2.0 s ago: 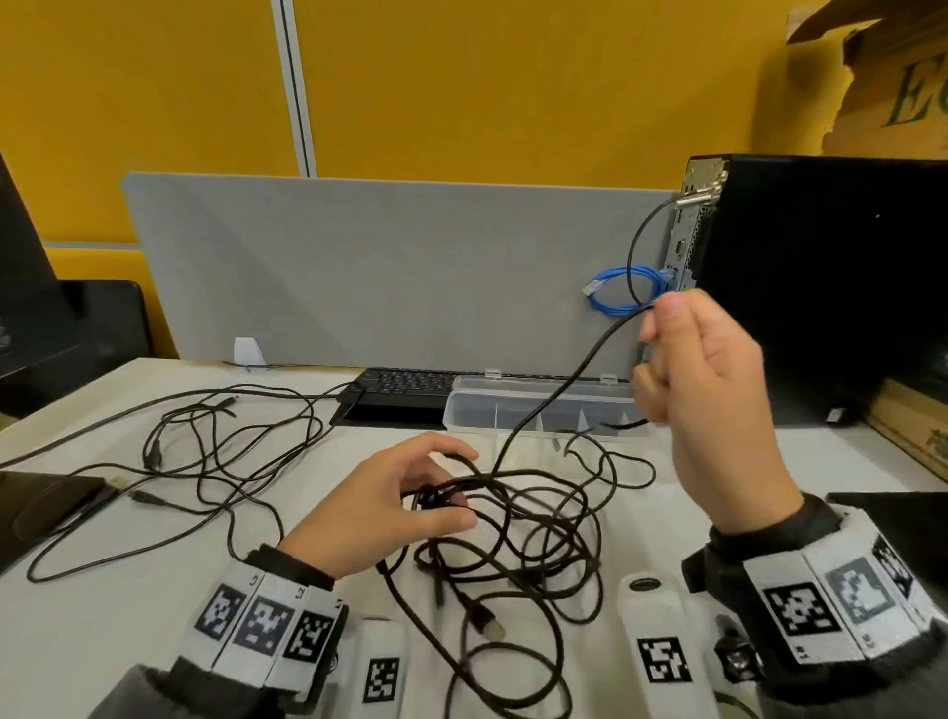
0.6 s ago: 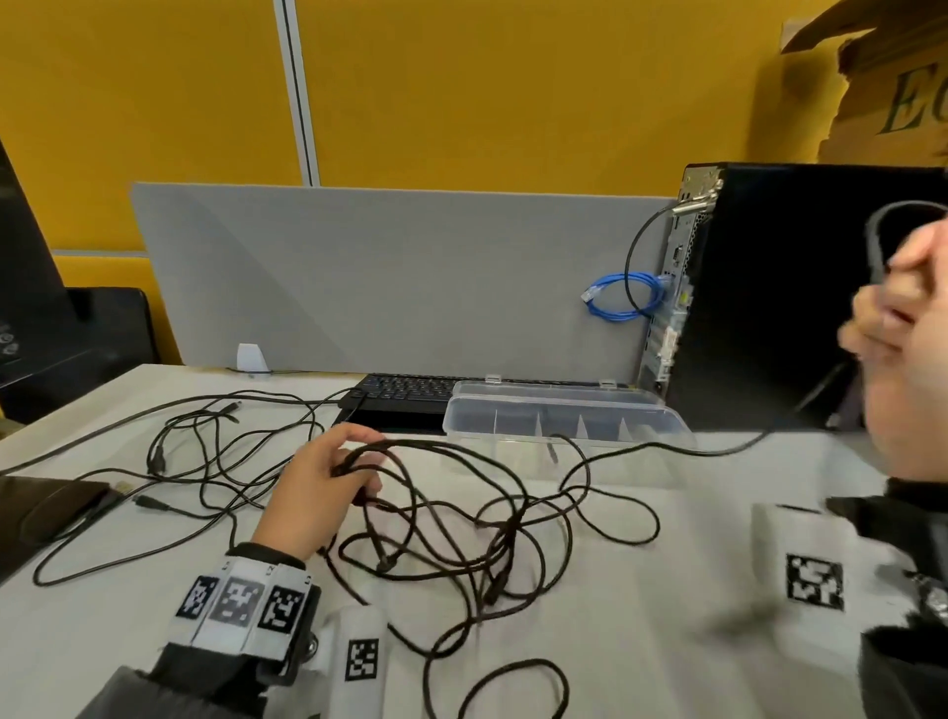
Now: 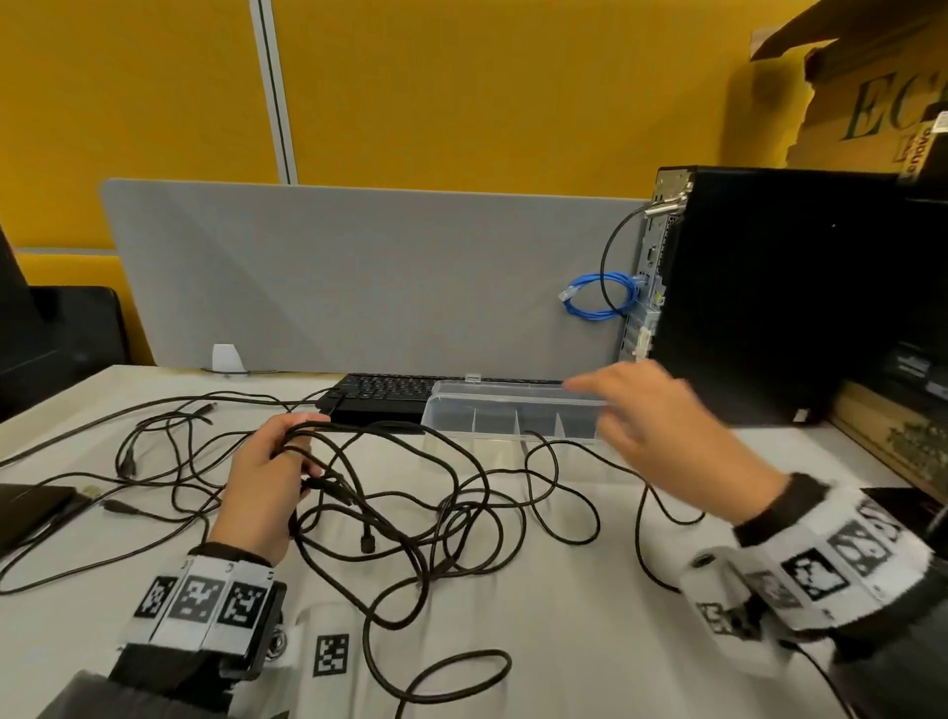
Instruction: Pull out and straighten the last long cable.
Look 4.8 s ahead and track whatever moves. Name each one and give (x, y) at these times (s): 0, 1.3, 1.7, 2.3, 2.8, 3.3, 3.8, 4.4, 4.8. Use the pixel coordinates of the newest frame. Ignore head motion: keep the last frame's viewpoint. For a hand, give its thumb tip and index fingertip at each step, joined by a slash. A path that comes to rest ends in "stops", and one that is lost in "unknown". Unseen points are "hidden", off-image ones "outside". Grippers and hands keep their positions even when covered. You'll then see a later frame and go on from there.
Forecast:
long thick black braided cable: (400, 534) (433, 544) (414, 543) (449, 463) (450, 475) (476, 461) (384, 509) (341, 492) (356, 501)
thin black cable: (578, 497) (556, 405) (520, 496) (571, 476) (555, 506) (613, 486) (685, 520) (631, 561) (590, 553)
short thin black USB cable: (444, 519) (476, 528) (464, 534) (492, 501) (492, 511) (519, 503) (451, 488) (405, 468) (413, 476)
left hand: (302, 435)/(331, 410) (483, 496)/(486, 488) (473, 499)/(476, 480) (456, 481)/(470, 464) (447, 476)/(433, 465) (449, 506)/(406, 500) (343, 416)/(329, 425) (294, 388)/(275, 406) (326, 403)/(311, 414)
right hand: (591, 402)/(561, 367) (721, 214)/(723, 190) (486, 431)/(510, 455) (683, 250)/(681, 226) (518, 478)/(504, 486) (662, 338)/(668, 378) (738, 348)/(752, 390) (604, 472)/(625, 502) (546, 478)/(545, 504)

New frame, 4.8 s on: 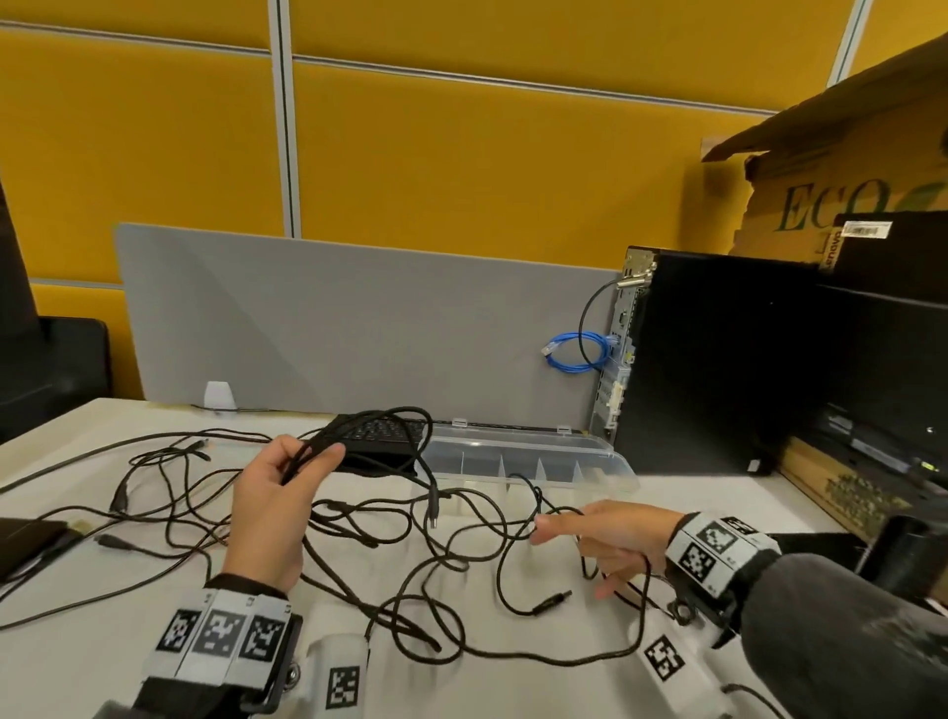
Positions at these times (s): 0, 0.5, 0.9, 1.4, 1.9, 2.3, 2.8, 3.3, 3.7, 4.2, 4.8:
long thick black braided cable: (370, 534) (367, 546) (354, 538) (481, 626) (481, 626) (481, 626) (481, 626) (460, 638) (529, 616) (499, 557) (484, 568)
thin black cable: (578, 578) (597, 531) (649, 338) (625, 225) (579, 199) (390, 186) (236, 422) (239, 482) stops
short thin black USB cable: (422, 511) (419, 516) (391, 508) (461, 547) (461, 547) (461, 547) (461, 547) (461, 547) (461, 547) (503, 528) (494, 507)
left hand: (339, 444)/(325, 454) (339, 456)/(324, 463) (306, 463)/(299, 463) (527, 525)/(491, 435) (483, 453)/(475, 414) (451, 347)/(471, 295) (227, 418)/(197, 381) (349, 446)/(311, 393) (461, 562)/(436, 501) (362, 462)/(383, 461) (376, 454)/(392, 449)
right hand: (533, 518)/(530, 542) (585, 430)/(590, 460) (748, 249)/(733, 274) (684, 127)/(660, 160) (667, 119)/(646, 172) (457, 235)/(474, 290) (455, 613)/(430, 564) (526, 591)/(494, 553) (569, 475)/(543, 460) (743, 457)/(733, 438) (501, 522)/(488, 481)

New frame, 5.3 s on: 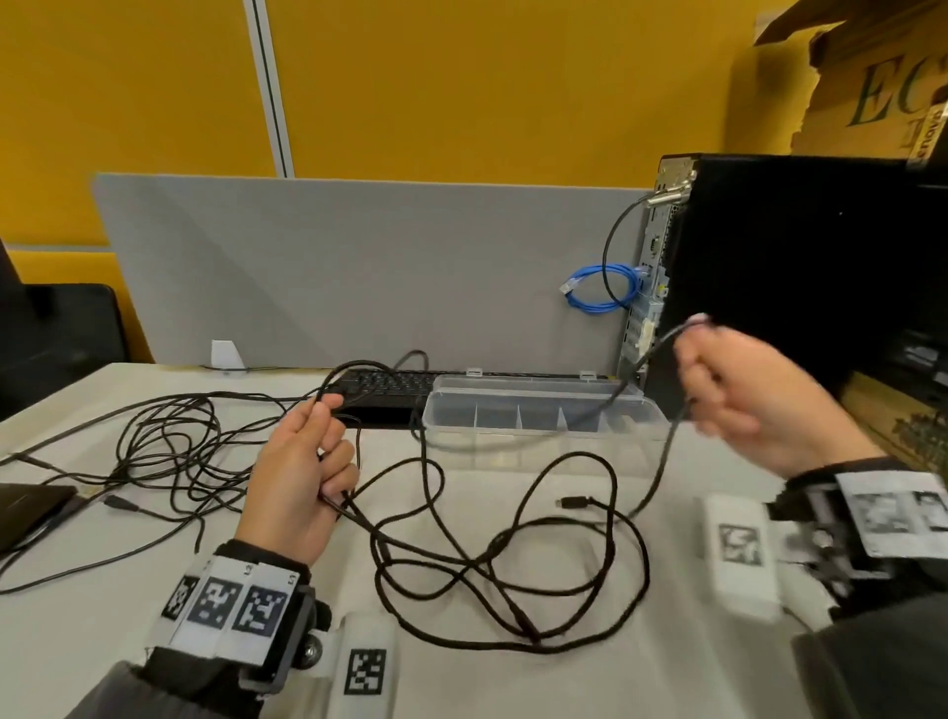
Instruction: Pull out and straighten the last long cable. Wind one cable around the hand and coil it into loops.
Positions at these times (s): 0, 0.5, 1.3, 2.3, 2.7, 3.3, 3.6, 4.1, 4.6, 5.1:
long thick black braided cable: (489, 563) (509, 533) (482, 549) (488, 579) (524, 580) (538, 546) (530, 524) (485, 543) stops
short thin black USB cable: (592, 408) (642, 407) (512, 406) (587, 439) (586, 405) (648, 193) (613, 234) (634, 183) (408, 295) (208, 361)
left hand: (323, 403)/(341, 398) (291, 415)/(309, 405) (384, 408)/(397, 416) (405, 434)/(355, 398) (445, 471)/(449, 448) (434, 498)/(444, 514) (483, 440)/(469, 407) (529, 469)/(546, 451) (473, 321)/(457, 274) (235, 383)/(175, 373)
right hand: (688, 322)/(679, 354) (895, 345)/(899, 348) (519, 423)/(509, 443) (608, 430)/(611, 433) (607, 369)/(620, 406) (716, 141)/(702, 192) (650, 194)/(659, 244) (708, 132)/(698, 197) (441, 325)/(437, 357) (535, 455)/(505, 450)

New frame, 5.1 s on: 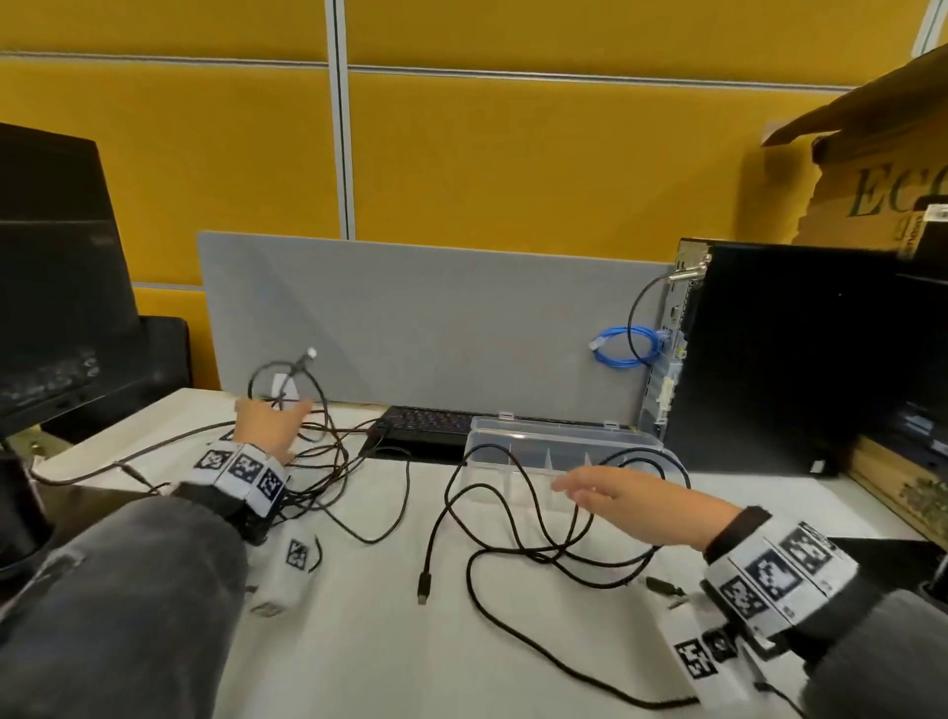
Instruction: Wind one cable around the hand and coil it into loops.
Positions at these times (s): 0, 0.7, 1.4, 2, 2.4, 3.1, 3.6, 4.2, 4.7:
long thick black braided cable: (541, 556) (563, 544) (591, 477) (551, 483) (545, 510) (573, 509) (578, 521) (573, 530) (595, 536)
short thin black USB cable: (289, 393) (327, 435) stops
left hand: (310, 413)/(259, 401) (528, 491)/(523, 458) (526, 455)/(514, 478) (414, 430)/(443, 442) (487, 425)/(510, 454) (521, 471)/(505, 437) (554, 487)/(531, 474) (498, 446)/(501, 474) (476, 453)/(480, 476)
right hand: (571, 491)/(543, 485) (620, 467)/(603, 471) (699, 359)/(692, 372) (760, 397)/(793, 410) (555, 481)/(547, 433) (567, 430)/(571, 475) (543, 464)/(534, 474) (555, 504)/(557, 534) (665, 378)/(673, 422)

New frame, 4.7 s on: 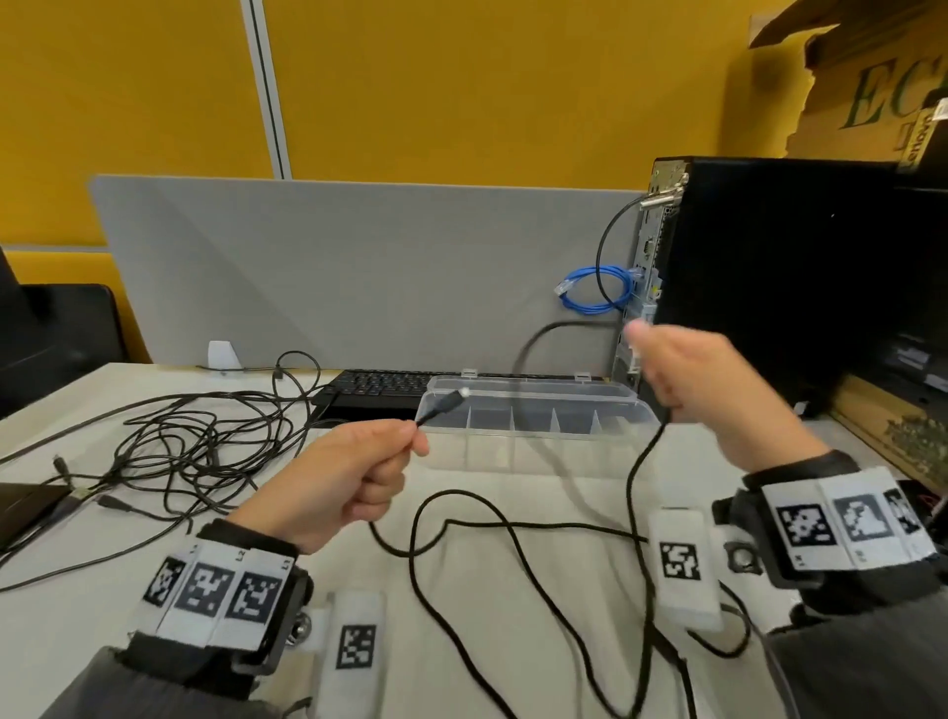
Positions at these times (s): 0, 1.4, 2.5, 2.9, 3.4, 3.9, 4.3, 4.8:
long thick black braided cable: (526, 526) (471, 517) (422, 503) (480, 468) (376, 505) (463, 429) (398, 533) (390, 481)
left hand: (408, 420)/(414, 447) (366, 386)/(381, 395) (326, 356)/(345, 377) (443, 445)/(471, 485) (326, 394)/(393, 376) (201, 386)/(248, 373) (282, 384)/(336, 366) (398, 423)/(428, 469)
right hand: (631, 319)/(640, 370) (426, 478)/(441, 527) (438, 514)/(431, 440) (486, 447)/(516, 458) (374, 543)/(410, 578) (683, 356)/(728, 407) (474, 443)/(471, 431) (478, 424)/(490, 450)

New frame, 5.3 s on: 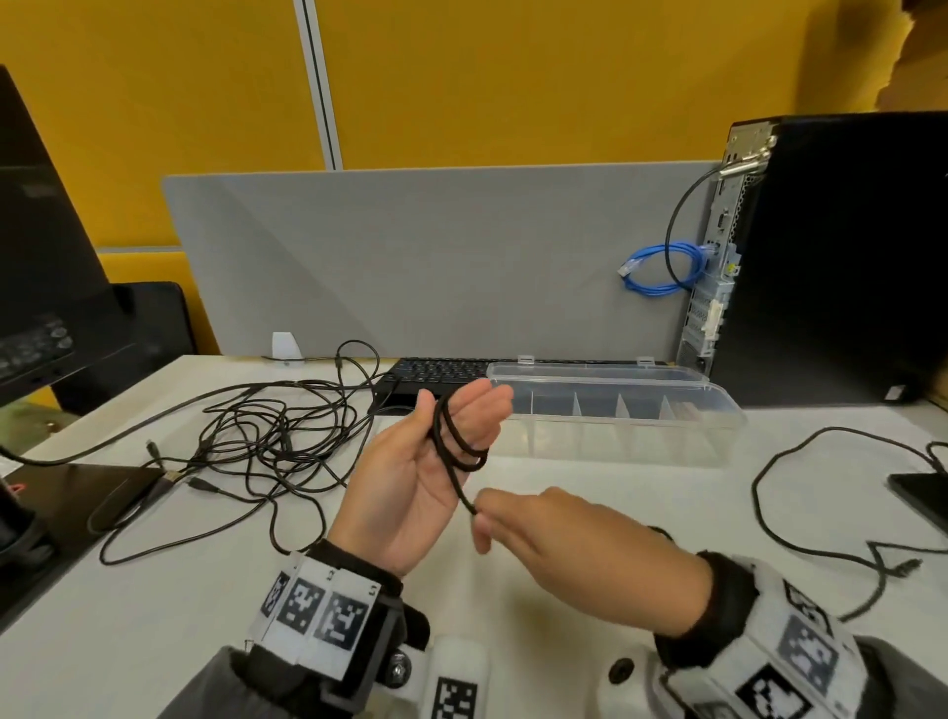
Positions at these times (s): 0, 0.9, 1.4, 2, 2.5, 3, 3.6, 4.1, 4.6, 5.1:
long thick black braided cable: (459, 452) (418, 493) (516, 489) (470, 460) (462, 439) (396, 421) (403, 433) (499, 481) (389, 435) (403, 436)
left hand: (434, 395)/(501, 394) (382, 373)/(430, 381) (522, 446)/(564, 501) (454, 404)/(519, 431) (430, 395)/(502, 392) (286, 376)/(321, 353) (329, 374)/(383, 350) (501, 436)/(554, 481) (346, 377)/(386, 366) (283, 363)/(326, 346)
right hand: (472, 511)/(477, 539) (515, 625)/(459, 543) (543, 401)/(567, 415) (533, 475)/(556, 510) (493, 466)/(497, 490) (678, 444)/(708, 470) (568, 499)/(555, 399) (539, 444)/(569, 466) (517, 508)/(536, 520) (630, 459)/(647, 434)

